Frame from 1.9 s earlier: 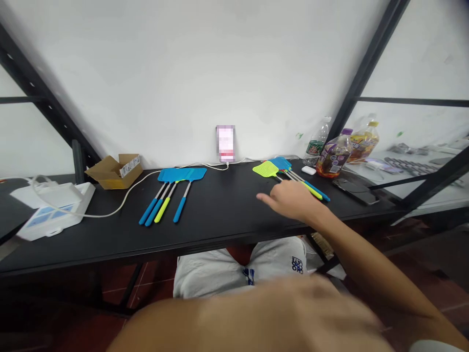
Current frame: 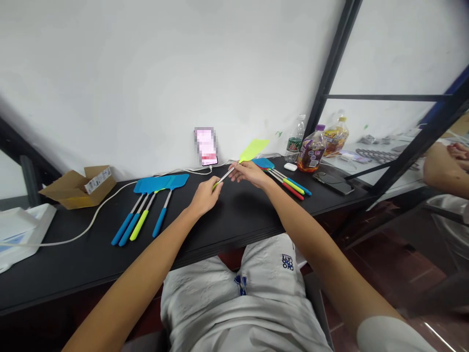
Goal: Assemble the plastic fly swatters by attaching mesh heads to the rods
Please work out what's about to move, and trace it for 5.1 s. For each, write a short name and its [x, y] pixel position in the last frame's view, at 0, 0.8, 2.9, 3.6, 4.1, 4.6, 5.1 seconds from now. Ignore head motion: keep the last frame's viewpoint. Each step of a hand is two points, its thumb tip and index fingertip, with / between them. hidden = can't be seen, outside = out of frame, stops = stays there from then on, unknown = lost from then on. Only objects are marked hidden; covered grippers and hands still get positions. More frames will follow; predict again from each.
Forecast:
lime green mesh swatter head: [254, 149] [263, 147] hidden [252, 148] [248, 147] [245, 149] [254, 155]
metal rod with lime green handle: [224, 177] [226, 178] [213, 189] [216, 187] [219, 184] [218, 184] [219, 178]
right hand: [232, 163]/[230, 170] [244, 153]/[244, 164] unknown

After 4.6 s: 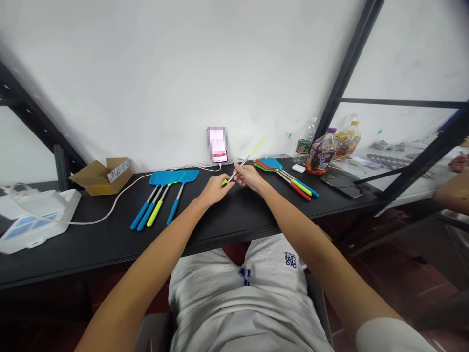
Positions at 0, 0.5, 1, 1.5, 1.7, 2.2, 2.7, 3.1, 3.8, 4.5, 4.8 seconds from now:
lime green mesh swatter head: [256, 148] [266, 153] [250, 155] [237, 161] [232, 158] [236, 162] [231, 169] [240, 173] [237, 163] [257, 164] [251, 170]
metal rod with lime green handle: [229, 179] [230, 174] [226, 181] [220, 178] [217, 177] [221, 179] [220, 182] [223, 185] [219, 186] stops
left hand: [234, 183]/[231, 185] [228, 180]/[227, 185] [232, 182]/[228, 183] [227, 177]/[226, 180] [224, 174]/[224, 180] [228, 177]/[228, 184] [226, 181]/[226, 187] [230, 187]/[231, 193] [226, 187]/[225, 194] [226, 184]/[218, 196] [228, 186]/[222, 194]
right hand: [235, 162]/[235, 172] [246, 153]/[242, 164] [239, 160]/[238, 168] [229, 166]/[230, 174] [232, 165]/[239, 172] [241, 157]/[236, 171] [248, 163]/[244, 163] [248, 171]/[246, 169] [245, 175]/[242, 169] [263, 171]/[260, 169] [261, 173]/[261, 171]

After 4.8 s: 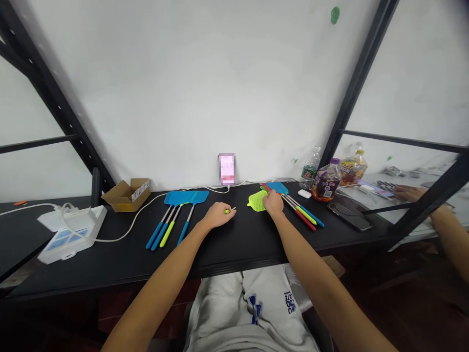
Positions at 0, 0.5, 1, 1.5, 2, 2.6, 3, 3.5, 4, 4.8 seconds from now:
lime green mesh swatter head: [257, 200] [258, 212] [258, 212] [258, 212] [258, 212] [258, 212] [258, 212] [255, 210] [257, 207] [255, 202]
metal rod with lime green handle: [227, 211] [230, 207] [233, 204] [235, 199] [235, 199] [232, 203] [231, 204] [231, 200] [223, 205] [223, 205]
left hand: [236, 210]/[230, 217] [238, 207]/[234, 212] [235, 205]/[230, 210] [228, 204]/[224, 210] [224, 205]/[222, 210] [228, 207]/[226, 212] [230, 207]/[226, 211] [231, 203]/[227, 207] [225, 207]/[224, 207] [225, 206]/[224, 207]
right hand: [268, 198]/[268, 195] [238, 199]/[242, 208] [246, 191]/[249, 202] [259, 185]/[260, 197] [258, 185]/[259, 197] [247, 191]/[250, 201] [243, 194]/[246, 202] [257, 194]/[265, 194] [254, 204]/[268, 198] [262, 194]/[263, 192]

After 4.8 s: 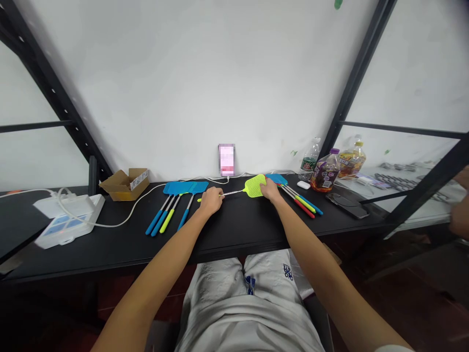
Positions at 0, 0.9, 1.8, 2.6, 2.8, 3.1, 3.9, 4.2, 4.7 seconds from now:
lime green mesh swatter head: [255, 186] [256, 185] [255, 184] [258, 182] [259, 181] [254, 166] [173, 149] [181, 168] [189, 186]
metal rod with lime green handle: [222, 195] [222, 193] [223, 195] [225, 196] [226, 196] [223, 187] [175, 178] [178, 187] [181, 196]
left hand: [224, 196]/[223, 196] [225, 193]/[226, 193] [226, 193]/[228, 195] [230, 194]/[232, 195] [231, 195]/[233, 196] [225, 188]/[226, 189] [179, 181]/[176, 180] unknown
right hand: [261, 184]/[262, 183] [261, 184]/[262, 183] [260, 181]/[262, 182] [262, 178]/[264, 180] [266, 177]/[266, 180] [276, 172]/[271, 176] [276, 188]/[282, 183] [282, 187]/[286, 184] [283, 186]/[287, 183]

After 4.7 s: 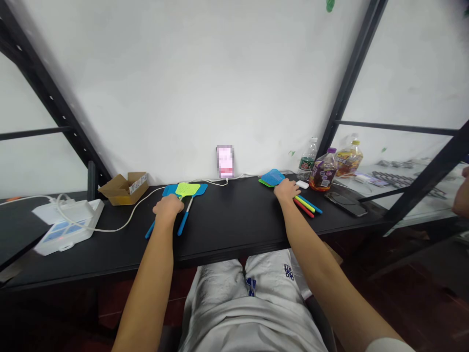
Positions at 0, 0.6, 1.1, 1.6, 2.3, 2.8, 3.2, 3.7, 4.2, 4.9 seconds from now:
metal rod with lime green handle: [180, 198] [180, 199] [172, 219] stops
blue fly swatter: [283, 184] [269, 172] [244, 180] [241, 180] [238, 180] [237, 179] [238, 180] [238, 181] [242, 185] [248, 180]
left hand: [183, 206]/[176, 201] [183, 207]/[177, 202] [214, 193]/[212, 196] [228, 200]/[223, 195] [224, 196]/[224, 198] [223, 195]/[223, 197] [224, 196]/[223, 197] [224, 196]/[223, 198] [229, 200]/[228, 201] [230, 200]/[229, 201]
right hand: [282, 186]/[285, 183] [272, 180]/[268, 174] [247, 179]/[243, 175] unknown

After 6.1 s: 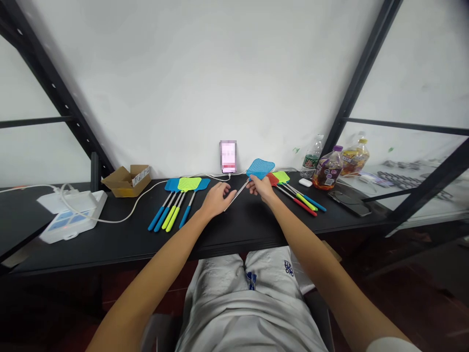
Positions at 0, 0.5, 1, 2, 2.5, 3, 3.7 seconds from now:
blue fly swatter: [248, 179] [235, 190] [231, 186] [234, 193] stops
left hand: [234, 192]/[231, 190] [237, 195]/[235, 198] [230, 191]/[230, 198] [234, 196]/[229, 204] stops
right hand: [249, 175]/[249, 181] [234, 188]/[236, 197] [241, 177]/[242, 187] [256, 175]/[251, 177] [258, 184]/[254, 181] [257, 181]/[255, 180] [256, 180]/[256, 175]

